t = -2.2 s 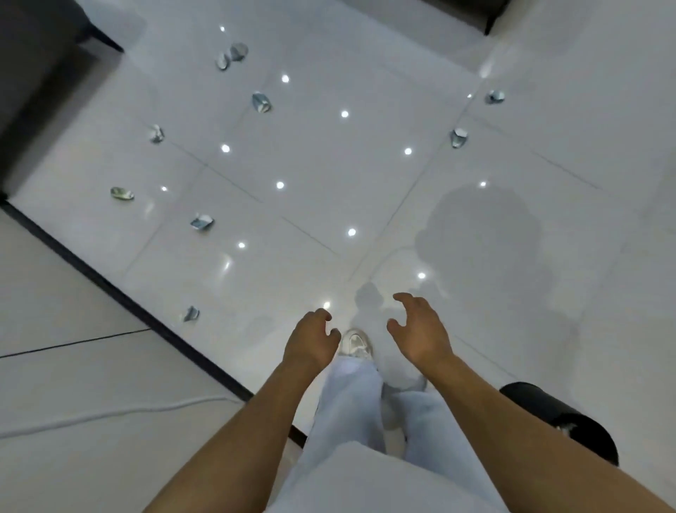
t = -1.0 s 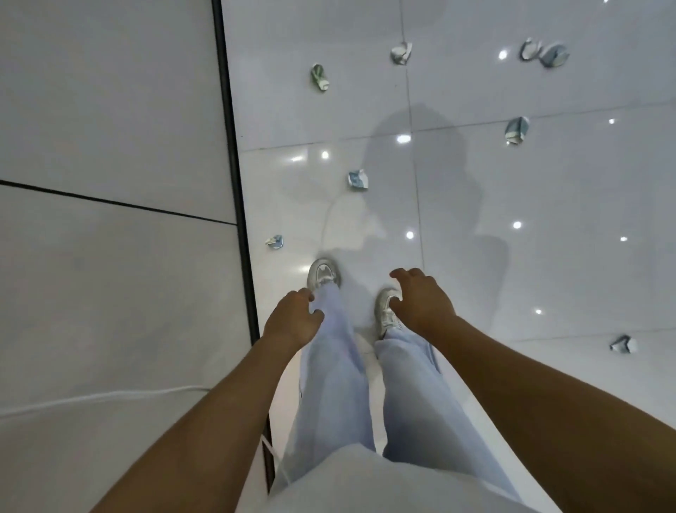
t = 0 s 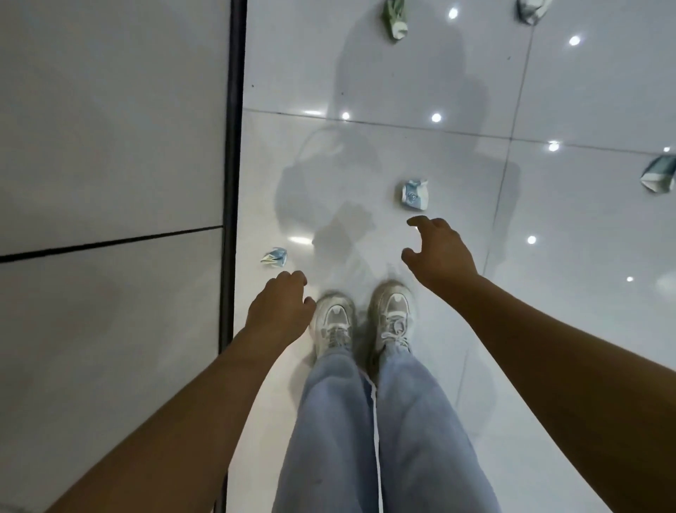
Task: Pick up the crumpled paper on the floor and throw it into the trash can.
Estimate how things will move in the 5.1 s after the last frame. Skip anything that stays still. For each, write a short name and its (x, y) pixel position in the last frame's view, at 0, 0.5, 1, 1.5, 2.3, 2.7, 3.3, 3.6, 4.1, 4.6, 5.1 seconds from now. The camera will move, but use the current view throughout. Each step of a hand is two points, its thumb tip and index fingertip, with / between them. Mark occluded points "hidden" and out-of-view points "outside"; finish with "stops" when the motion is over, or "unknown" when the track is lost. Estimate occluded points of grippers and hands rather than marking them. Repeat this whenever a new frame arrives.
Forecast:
crumpled blue and white paper cup: (415, 195) (406, 191) (367, 241) (328, 272) (268, 295) (298, 296) (609, 429) outside outside outside outside
small crumpled blue and white paper cup: (275, 257) (275, 257) (275, 257) (275, 257) (267, 270) (314, 277) (578, 471) outside outside outside outside
left hand: (308, 291)/(302, 277) (341, 238)/(341, 232) (354, 238)/(347, 230) (333, 269)/(328, 260) (262, 296)/(262, 288) (289, 297)/(292, 286) (575, 416)/(562, 368) outside outside outside outside
right hand: (406, 248)/(411, 216) (406, 205)/(406, 177) (359, 252)/(363, 219) (325, 292)/(322, 246) (273, 268)/(266, 262) (320, 275)/(311, 268) outside/(593, 451) outside outside outside outside

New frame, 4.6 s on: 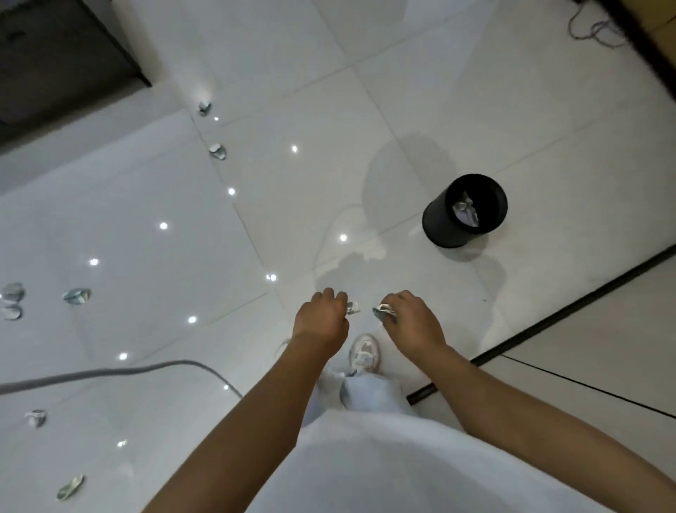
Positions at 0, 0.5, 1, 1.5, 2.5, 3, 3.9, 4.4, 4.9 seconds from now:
crumpled blue and white paper cup: (352, 308) (447, 211) (489, 170) (485, 183) hidden hidden hidden hidden hidden
small crumpled blue and white paper cup: (383, 311) (479, 219) (503, 181) (504, 183) hidden hidden hidden hidden hidden
left hand: (340, 310)/(340, 301) (435, 208)/(437, 202) (482, 164)/(480, 162) (480, 181)/(475, 180) (496, 185)/(487, 184) (417, 199)/(410, 202) (211, 226)/(208, 229) (147, 158)/(148, 165) (103, 118)/(106, 124)
right hand: (382, 309)/(383, 306) (481, 218)/(478, 217) (511, 183)/(506, 181) (511, 183)/(505, 184) (515, 195)/(510, 185) (447, 190)/(436, 185) (242, 191)/(234, 185) (184, 132)/(182, 129) (145, 105)/(148, 100)

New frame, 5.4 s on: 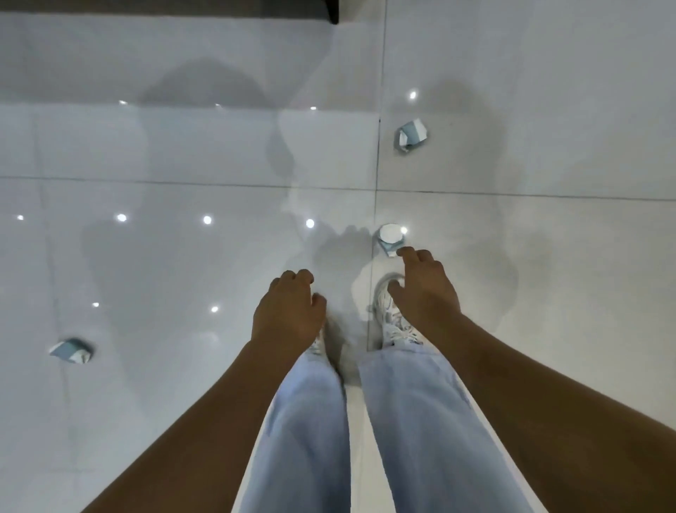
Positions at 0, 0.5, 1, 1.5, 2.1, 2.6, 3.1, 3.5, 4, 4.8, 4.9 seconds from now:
crushed teal paper cup with round white base: (392, 238) (386, 235) (355, 244) (345, 213) (348, 215) (329, 261) outside hidden hidden hidden hidden
crumpled teal and white paper cup: (412, 134) (412, 134) (412, 134) (412, 134) (400, 154) (402, 255) outside hidden hidden outside outside
left hand: (315, 285)/(310, 272) (353, 256)/(349, 246) (361, 243)/(355, 239) (347, 215)/(339, 205) (347, 215)/(344, 206) (326, 260)/(325, 243) outside unknown
right hand: (395, 276)/(401, 246) (382, 244)/(394, 219) (349, 266)/(357, 222) (383, 212)/(388, 170) (398, 156)/(398, 139) (396, 256)/(398, 234) outside unknown

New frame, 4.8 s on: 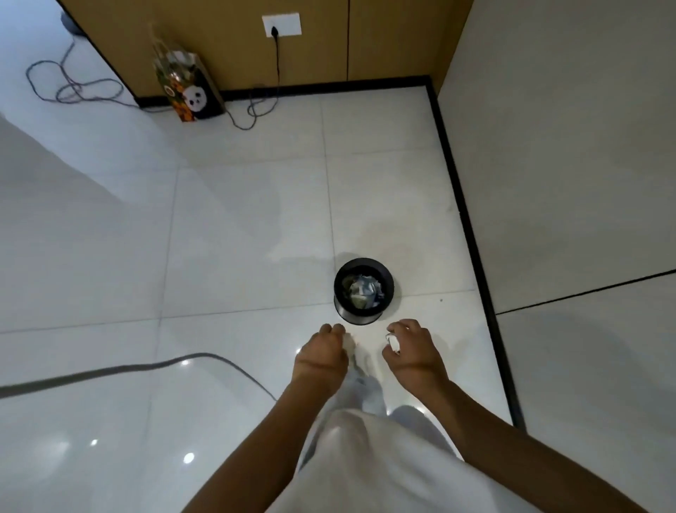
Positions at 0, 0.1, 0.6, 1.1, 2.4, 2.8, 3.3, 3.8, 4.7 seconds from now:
crushed teal paper cup with round white base: (348, 343) (344, 322) (343, 285) (363, 274) hidden hidden hidden hidden hidden
crumpled teal and white paper cup: (393, 342) (388, 322) (370, 271) (364, 255) hidden hidden hidden hidden hidden
left hand: (341, 344)/(343, 327) (337, 321)/(339, 307) (337, 286)/(338, 278) (359, 273)/(355, 266) (331, 415)/(319, 418) outside outside outside unknown
right hand: (387, 343)/(388, 326) (383, 324)/(384, 307) (364, 272)/(367, 261) (388, 271)/(389, 269) (339, 380)/(320, 373) outside outside outside unknown

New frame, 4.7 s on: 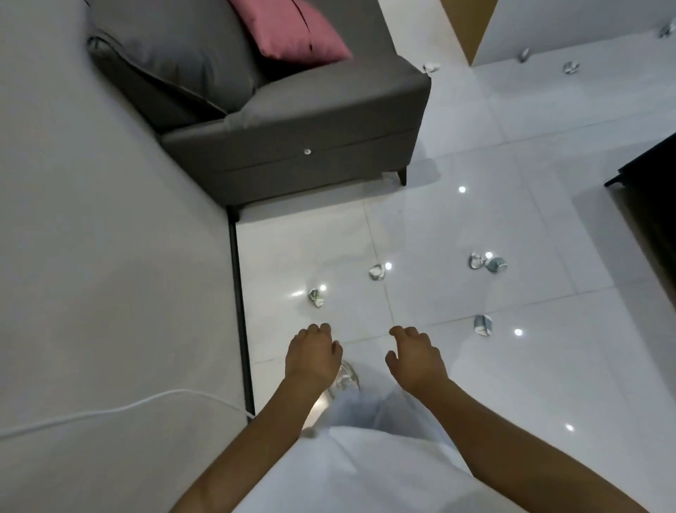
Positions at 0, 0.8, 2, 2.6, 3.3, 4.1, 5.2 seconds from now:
crumpled white paper cup: (377, 272) (377, 272) (351, 280) (322, 264) (298, 295) (306, 286) hidden
crumpled green and white paper cup: (316, 297) (316, 297) (316, 297) (316, 297) (316, 297) (323, 287) (375, 307)
left hand: (334, 336)/(327, 329) (327, 265)/(324, 266) (335, 275)/(333, 276) (326, 263)/(326, 255) (297, 297)/(300, 290) (306, 290)/(308, 280) (331, 259)/(359, 266)
right hand: (391, 348)/(392, 329) (374, 255)/(376, 242) (351, 284)/(348, 274) (321, 275)/(322, 261) (320, 302)/(318, 288) (325, 292)/(319, 282) (369, 312)/(388, 293)

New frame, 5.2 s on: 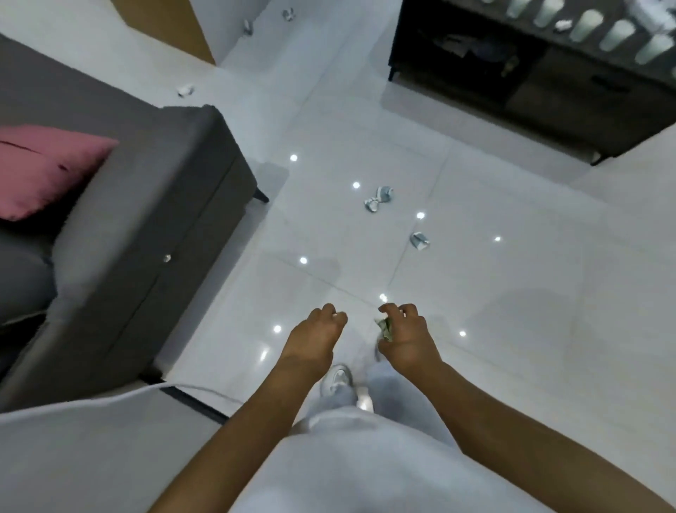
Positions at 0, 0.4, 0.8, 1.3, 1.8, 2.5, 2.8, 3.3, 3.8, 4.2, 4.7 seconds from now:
crumpled green and white paper cup: (384, 329) (529, 401) outside outside outside outside outside outside hidden hidden hidden
left hand: (316, 335)/(340, 314) (449, 363)/(479, 357) outside outside outside outside outside outside outside outside outside
right hand: (386, 338)/(380, 307) (525, 416)/(531, 379) outside outside outside outside outside outside outside outside outside

